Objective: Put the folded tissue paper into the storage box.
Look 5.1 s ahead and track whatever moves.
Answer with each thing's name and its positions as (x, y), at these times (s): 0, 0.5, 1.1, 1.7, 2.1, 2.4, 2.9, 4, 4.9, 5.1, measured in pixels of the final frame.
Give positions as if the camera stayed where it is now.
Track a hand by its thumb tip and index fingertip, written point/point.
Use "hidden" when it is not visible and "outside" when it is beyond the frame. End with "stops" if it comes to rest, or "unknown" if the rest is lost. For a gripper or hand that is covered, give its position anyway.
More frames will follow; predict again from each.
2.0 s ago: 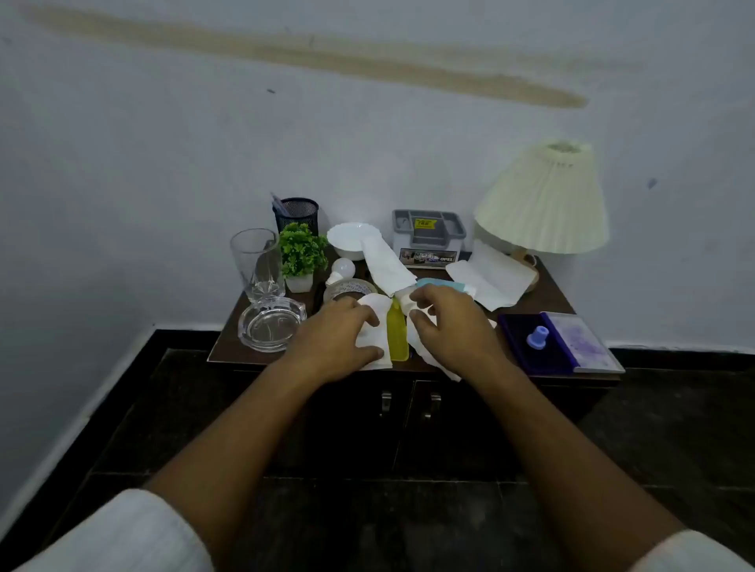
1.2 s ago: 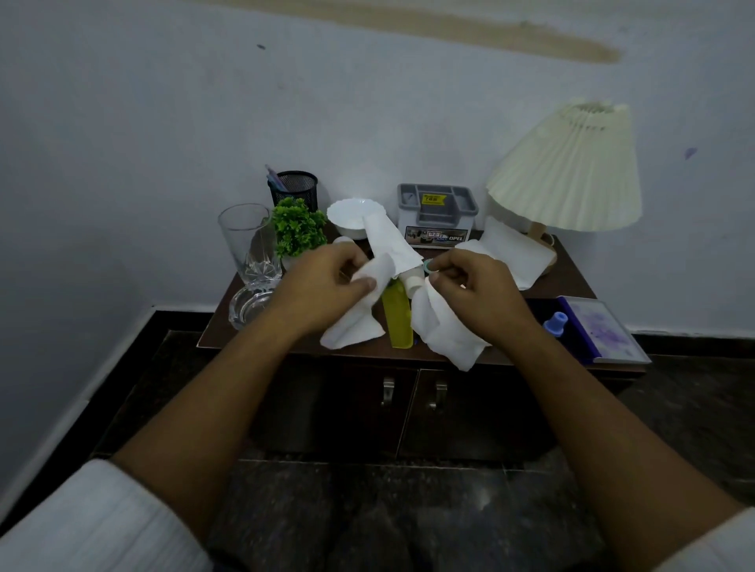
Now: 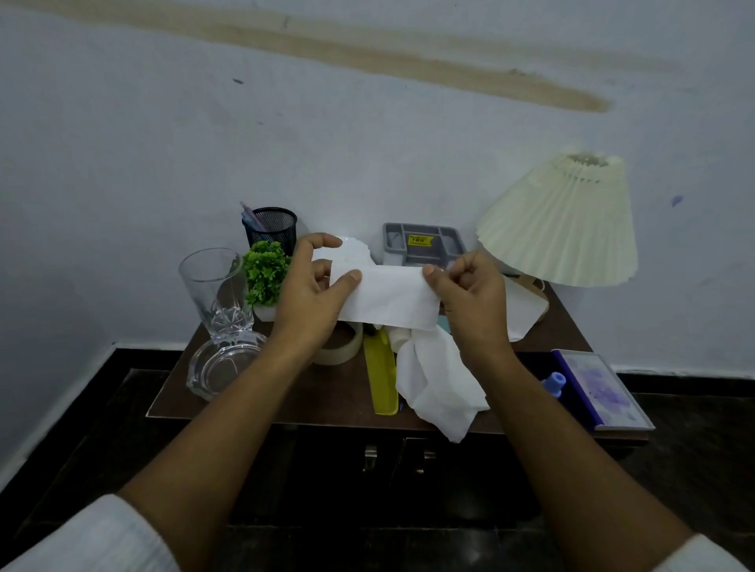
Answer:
white tissue paper: (385, 295) (386, 279) (389, 278) (377, 247) (384, 249) (370, 260) (363, 272) (413, 201) (416, 221) (411, 225)
grey compartment storage box: (422, 248) (422, 248) (422, 248) (422, 248) (425, 258) (418, 270) (414, 279) (407, 280) stops
left hand: (354, 273)/(344, 249) (358, 264)/(360, 254) (380, 282)/(376, 264) (366, 232)/(372, 239) (372, 235)/(375, 243) (360, 243)/(362, 248) (350, 249)/(356, 254) (388, 225)/(404, 206) (382, 236)/(394, 224) (389, 245)/(394, 235)
right hand: (429, 269)/(447, 274) (431, 279)/(432, 275) (417, 297)/(417, 295) (453, 275)/(449, 254) (452, 275)/(449, 254) (443, 289)/(440, 266) (444, 292)/(441, 277) (436, 241)/(427, 210) (430, 261)/(427, 254) (427, 258)/(421, 257)

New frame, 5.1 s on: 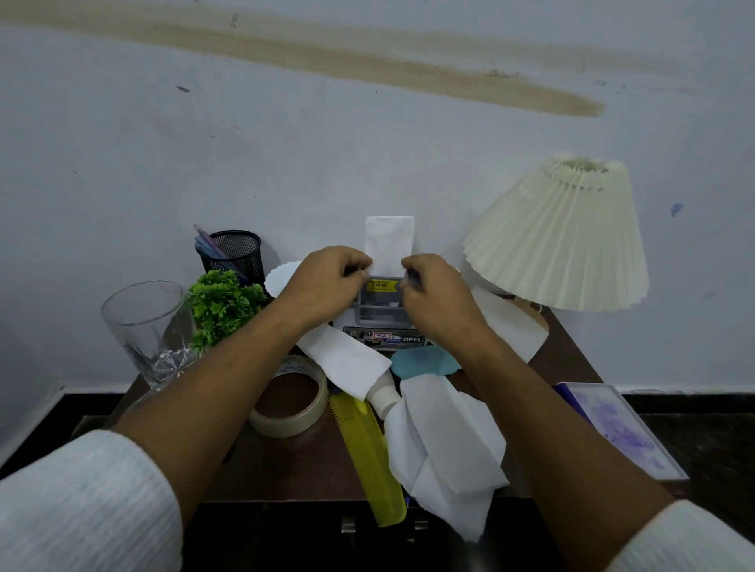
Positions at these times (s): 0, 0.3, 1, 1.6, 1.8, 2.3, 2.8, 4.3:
white tissue paper: (344, 360) (344, 360) (326, 391) (313, 385) (306, 379) (339, 363) (355, 352) (341, 316)
left hand: (364, 269)/(370, 257) (367, 276)/(371, 267) (311, 324)/(326, 312) (296, 332)/(312, 333) (296, 336)/(315, 326) (343, 318)/(347, 324) (343, 308)/(350, 315) (343, 333)/(343, 281)
right hand: (408, 282)/(402, 281) (405, 286)/(401, 284) (377, 354)/(377, 349) (338, 397)/(354, 343) (357, 367)/(354, 350) (380, 298)/(395, 271) (387, 289)/(391, 279) (378, 319)/(377, 287)

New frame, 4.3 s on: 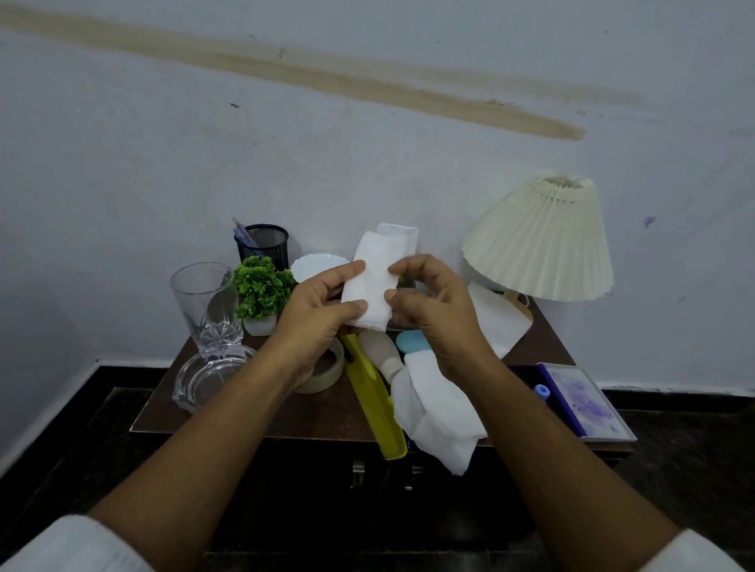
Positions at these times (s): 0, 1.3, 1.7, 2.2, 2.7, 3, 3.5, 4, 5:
white tissue paper: (373, 281) (378, 296) (378, 279) (392, 286) (386, 291) (393, 291) (418, 257) (377, 242) (354, 255)
left hand: (362, 309)/(363, 267) (354, 313)/(361, 276) (371, 285)/(383, 271) (358, 261)/(359, 246) (369, 298)/(370, 297) (365, 292)/(367, 291) (333, 265)/(341, 268) (317, 231)/(339, 251) (314, 231)/(335, 246)
right hand: (391, 298)/(390, 273) (397, 307)/(391, 283) (379, 288)/(387, 272) (401, 280)/(400, 268) (383, 286)/(392, 275) (387, 289)/(399, 276) (410, 253)/(420, 248) (385, 240)/(388, 240) (372, 269)/(359, 258)

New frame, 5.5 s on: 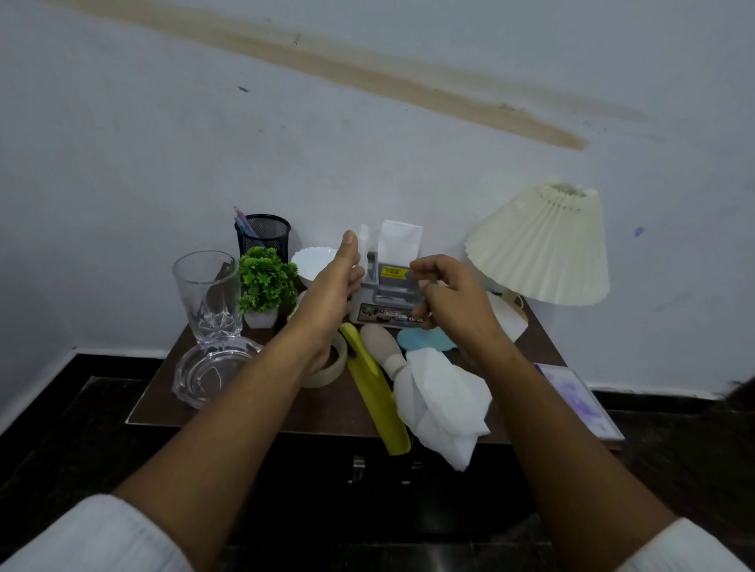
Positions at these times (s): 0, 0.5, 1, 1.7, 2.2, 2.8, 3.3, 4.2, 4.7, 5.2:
white tissue paper: (447, 393) (447, 394) (445, 400) (434, 305) (414, 310) (419, 321) (429, 314) (415, 298) (422, 309) (414, 306)
left hand: (352, 237)/(362, 250) (409, 272)/(416, 294) (406, 275)/(422, 298) (416, 306)/(411, 295) (393, 285)/(402, 290) (395, 298)/(401, 291) (405, 326)/(401, 272) (402, 329)/(407, 267) (397, 310)/(413, 291) (377, 319)/(399, 275)
right hand: (435, 286)/(418, 269) (430, 371)/(443, 360) (436, 377)/(444, 376) (451, 287)/(442, 296) (428, 300)/(421, 306) (428, 294)/(420, 283) (432, 303)/(430, 288) (423, 288)/(417, 282) (429, 300)/(434, 284) (427, 321)/(416, 292)

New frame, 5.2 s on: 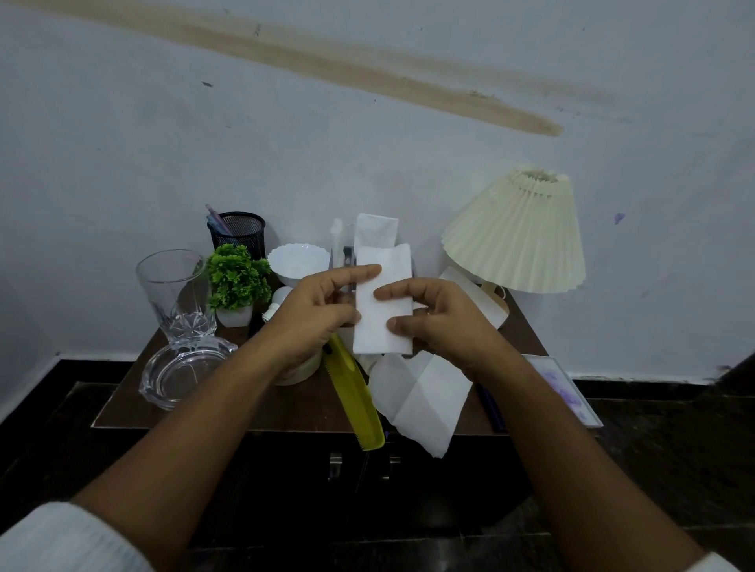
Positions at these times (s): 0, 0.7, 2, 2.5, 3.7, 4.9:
white tissue paper: (382, 300) (424, 234) (410, 247) (409, 248) (420, 259) (420, 259)
white tissue paper: (420, 399) (420, 399) (420, 399) (420, 399) (418, 410) (382, 286)
left hand: (348, 314)/(369, 269) (342, 274)/(339, 237) (343, 276)/(335, 240) (342, 276)/(335, 240) (368, 335)/(386, 319) (355, 286)/(341, 249)
right hand: (398, 314)/(387, 286) (393, 277)/(411, 229) (391, 284)/(397, 269) (385, 285)/(390, 273) (392, 411)/(400, 390) (433, 272)/(432, 261)

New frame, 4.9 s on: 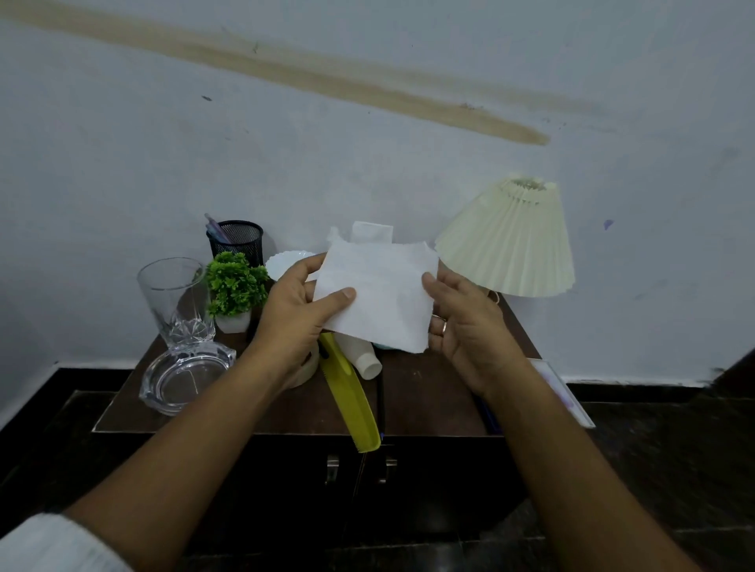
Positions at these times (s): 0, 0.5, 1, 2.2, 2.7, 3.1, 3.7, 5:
white tissue paper: (376, 291) (381, 311) (375, 309) (353, 326) (358, 297) (359, 298) (372, 293) (372, 253)
left hand: (350, 291)/(337, 256) (339, 289)/(347, 266) (334, 286)/(338, 271) (344, 282)/(341, 292) (357, 299)/(363, 290) (362, 321)/(365, 299) (355, 305)/(348, 279) (364, 288)/(368, 265)
right hand: (425, 277)/(425, 267) (416, 299)/(419, 281) (415, 306)/(415, 304) (370, 334)/(363, 323) (377, 319)/(371, 320) (392, 326)/(390, 317) (396, 311)/(384, 298) (394, 298)/(384, 274)

